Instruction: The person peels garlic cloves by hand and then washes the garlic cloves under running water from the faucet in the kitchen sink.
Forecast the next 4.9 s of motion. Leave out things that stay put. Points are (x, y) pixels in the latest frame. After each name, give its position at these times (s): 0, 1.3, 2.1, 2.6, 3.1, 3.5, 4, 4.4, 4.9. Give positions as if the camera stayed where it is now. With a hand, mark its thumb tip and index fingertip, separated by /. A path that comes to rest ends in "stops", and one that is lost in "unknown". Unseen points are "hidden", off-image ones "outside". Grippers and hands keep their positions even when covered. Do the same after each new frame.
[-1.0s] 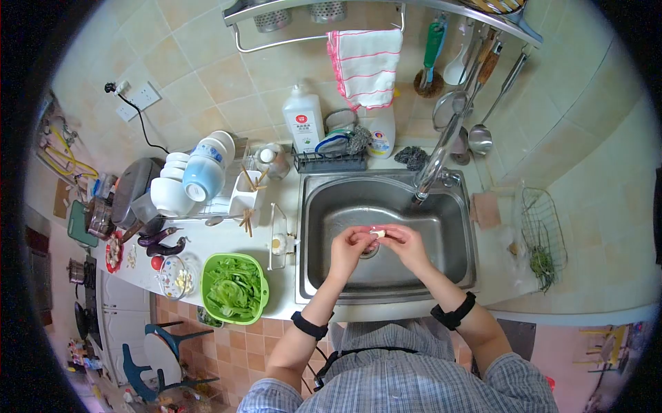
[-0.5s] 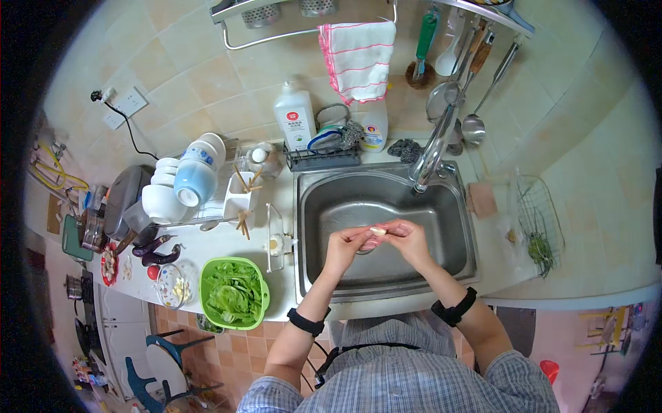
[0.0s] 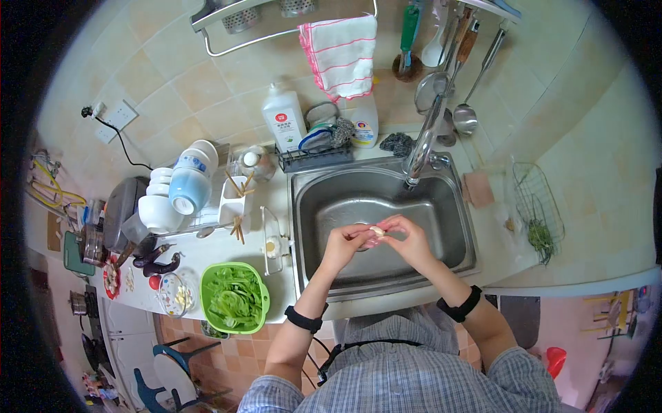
left hand: (370, 234)/(374, 227) (385, 234)/(387, 236) (381, 232)/(380, 226) (373, 237)/(371, 231) (374, 240)/(371, 233) (368, 238)/(366, 236) (365, 238)/(363, 235) (367, 238)/(367, 233) (369, 239)/(370, 234)
right hand: (382, 238)/(384, 227) (393, 242)/(387, 225) (387, 240)/(384, 225) (382, 239)/(379, 224) (379, 244)/(378, 229) (377, 243)/(378, 230) (378, 239)/(376, 223) (376, 247)/(372, 231) (375, 249)/(371, 233)

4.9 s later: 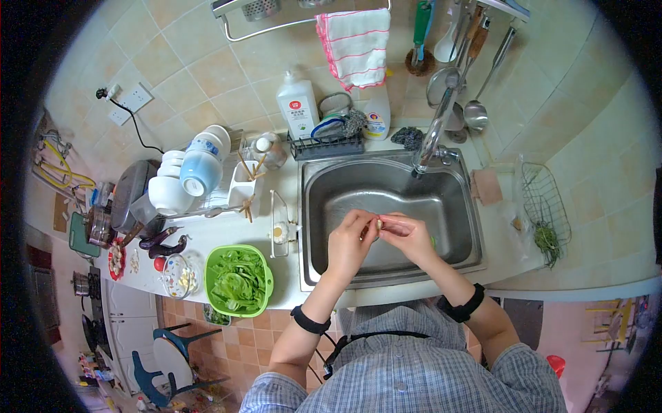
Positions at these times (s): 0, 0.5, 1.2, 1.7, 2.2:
right hand: (382, 234)/(378, 218) (384, 235)/(383, 218) (390, 231)/(387, 216) (399, 225)/(388, 212) (389, 232)/(382, 218)

